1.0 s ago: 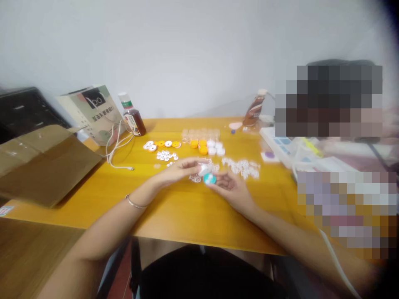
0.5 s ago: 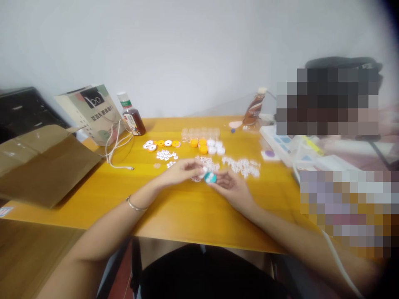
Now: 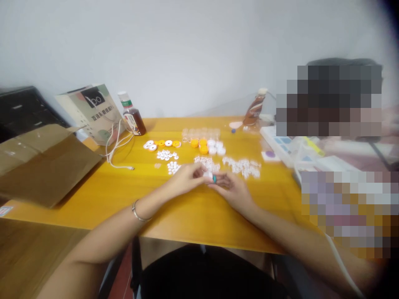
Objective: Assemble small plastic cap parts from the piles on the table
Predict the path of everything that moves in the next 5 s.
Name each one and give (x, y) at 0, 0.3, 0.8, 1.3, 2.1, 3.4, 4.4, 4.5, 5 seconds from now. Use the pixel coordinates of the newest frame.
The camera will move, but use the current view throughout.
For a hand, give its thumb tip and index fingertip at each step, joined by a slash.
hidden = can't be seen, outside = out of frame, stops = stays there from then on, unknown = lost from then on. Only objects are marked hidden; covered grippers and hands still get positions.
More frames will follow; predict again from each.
left hand: (212, 179)/(208, 175) (212, 180)/(208, 176) (210, 183)/(211, 175) (210, 183)/(209, 179) (209, 182)/(206, 179) (205, 187)/(208, 181) (206, 187)/(207, 182) (206, 186)/(206, 183) (207, 181)/(203, 179)

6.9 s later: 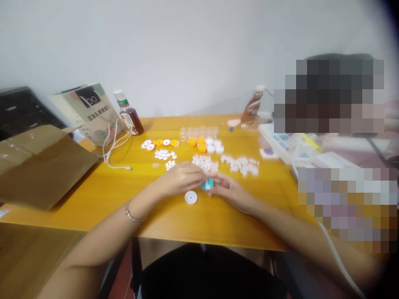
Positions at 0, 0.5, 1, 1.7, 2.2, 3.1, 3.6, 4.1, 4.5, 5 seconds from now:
teal plastic cap: (208, 184) (207, 186) (207, 186) (210, 178) (216, 171) (214, 176) (212, 178) (211, 182) (208, 188) hidden
white plastic disc: (191, 197) (191, 197) (191, 197) (191, 197) (199, 173) (211, 176) (208, 178) (205, 181) (203, 186) (200, 193)
left hand: (203, 183)/(207, 181) (203, 185)/(205, 186) (201, 188)/(204, 186) (198, 191)/(200, 187) (196, 177)/(205, 166) (207, 182)/(214, 172) (207, 182)/(209, 175) (207, 190)/(207, 179) (203, 194)/(207, 185) (198, 199)/(204, 194)
right hand: (209, 189)/(206, 177) (209, 192)/(206, 179) (210, 192)/(205, 180) (212, 185)/(209, 173) (216, 177)/(216, 165) (211, 184)/(211, 173) (211, 184)/(207, 176) (210, 188)/(207, 177) (215, 184)/(212, 177) (235, 172)/(230, 173)

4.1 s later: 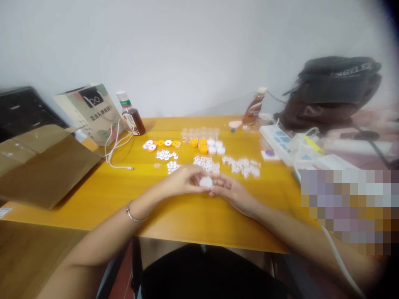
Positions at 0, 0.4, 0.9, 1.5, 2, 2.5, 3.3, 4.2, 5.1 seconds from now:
white plastic disc: (206, 182) (204, 187) (201, 194) stops
small translucent plastic stem: hidden hidden hidden (230, 172) (221, 178) (206, 179) stops
small white plastic basket: hidden hidden hidden hidden hidden hidden (199, 168) (201, 176) (204, 175)
left hand: (208, 191)/(208, 179) (204, 195)/(208, 186) (199, 200)/(205, 194) (196, 171)/(195, 170) (187, 168)/(192, 168) (190, 169)/(190, 170) (200, 172)/(203, 166) (199, 178)/(207, 175) (204, 177)/(208, 172)
right hand: (212, 189)/(209, 177) (216, 185)/(213, 178) (236, 173)/(231, 174) (236, 178)/(234, 179) (223, 182)/(223, 181) (204, 181)/(208, 179) (209, 177)/(210, 178) (208, 178)/(206, 179) (207, 180)/(208, 181)

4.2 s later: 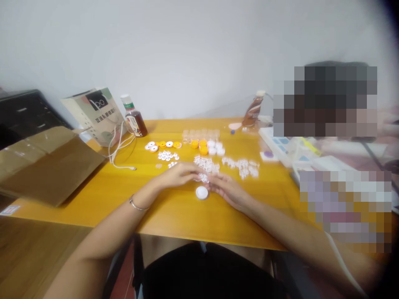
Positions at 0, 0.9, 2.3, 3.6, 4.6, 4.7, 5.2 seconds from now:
left hand: (200, 178)/(207, 175) (204, 176)/(208, 172) (190, 170)/(192, 170) (203, 177)/(208, 174) (206, 174)/(208, 169) (206, 174)/(208, 170) (201, 180)/(205, 176)
right hand: (209, 178)/(207, 179) (208, 180)/(208, 181) (207, 178)/(210, 177) (207, 181)/(209, 178) (208, 177)/(210, 178) (207, 177)/(209, 179) (202, 202)/(204, 190)

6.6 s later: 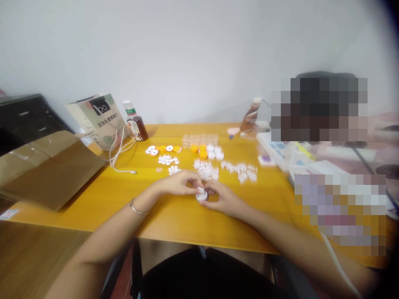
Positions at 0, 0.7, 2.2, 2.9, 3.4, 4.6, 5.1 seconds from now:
white plastic disc: (201, 196) (204, 188) (207, 184) (210, 182) (211, 183) (209, 184) (212, 182)
small translucent plastic stem: (201, 191) (202, 182) hidden hidden hidden hidden hidden
clear plastic cup: hidden (185, 142) (207, 173) (205, 174) (206, 175) (208, 173) (206, 179)
left hand: (201, 194)/(203, 191) (183, 145)/(183, 137) (205, 175)/(206, 168) (207, 174)/(203, 169) (207, 177)/(207, 167) (205, 178)/(204, 170) (208, 178)/(201, 175)
right hand: (202, 201)/(203, 194) (202, 192)/(205, 185) (205, 186)/(204, 183) (206, 185)/(205, 182) (207, 185)/(206, 182) (207, 187)/(203, 180) (207, 187)/(204, 185)

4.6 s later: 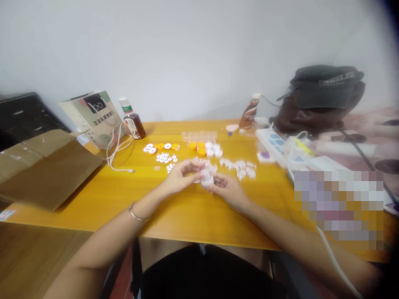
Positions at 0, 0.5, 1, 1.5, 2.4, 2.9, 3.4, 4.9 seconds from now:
left hand: (203, 176)/(203, 168) (206, 176)/(200, 173) (205, 176)/(202, 169) (204, 176)/(206, 169) (204, 175)/(203, 160) (201, 171)/(201, 157) (201, 173)/(200, 156) (202, 176)/(205, 164)
right hand: (205, 185)/(201, 178) (206, 185)/(203, 183) (205, 184)/(201, 178) (204, 186)/(202, 186) stops

